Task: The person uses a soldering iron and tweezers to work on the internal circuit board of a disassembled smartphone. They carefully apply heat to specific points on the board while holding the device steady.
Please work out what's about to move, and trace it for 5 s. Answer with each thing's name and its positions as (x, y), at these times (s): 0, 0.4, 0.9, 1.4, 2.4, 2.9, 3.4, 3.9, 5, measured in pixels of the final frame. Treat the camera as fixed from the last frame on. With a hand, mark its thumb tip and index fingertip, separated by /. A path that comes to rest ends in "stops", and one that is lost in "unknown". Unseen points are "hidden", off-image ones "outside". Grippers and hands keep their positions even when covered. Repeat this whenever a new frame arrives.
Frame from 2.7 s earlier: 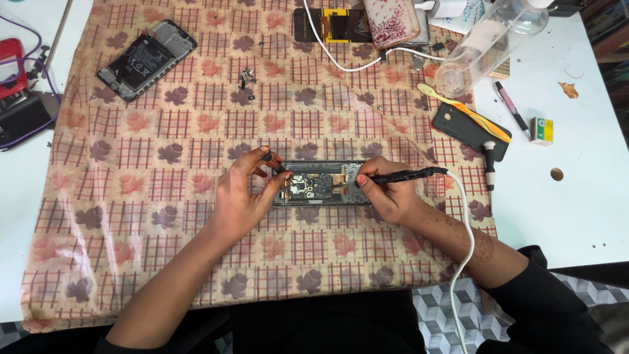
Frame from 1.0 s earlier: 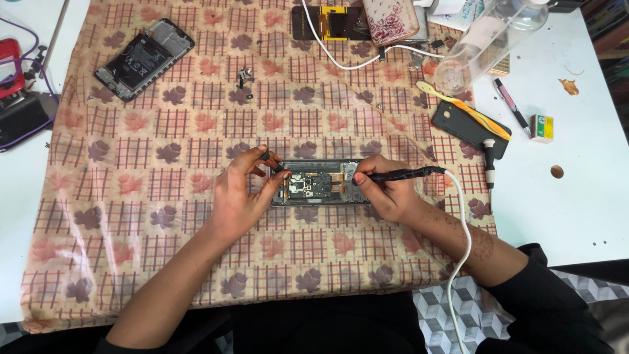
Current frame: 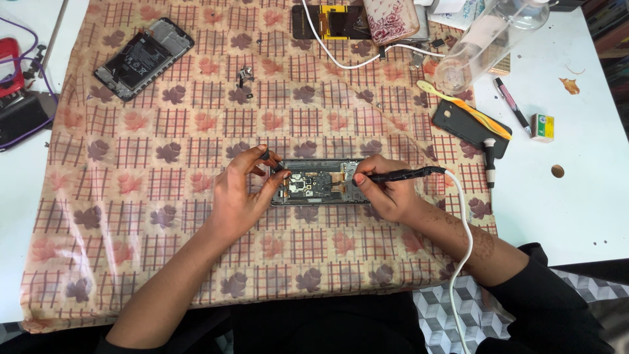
right hand: (358, 176)/(359, 178) (358, 176)/(359, 177) (358, 176)/(359, 178) (359, 176)/(359, 178) (358, 175)/(358, 177) (357, 176)/(359, 177) (370, 166)/(368, 160) (365, 166)/(363, 169) (359, 171)/(358, 174)

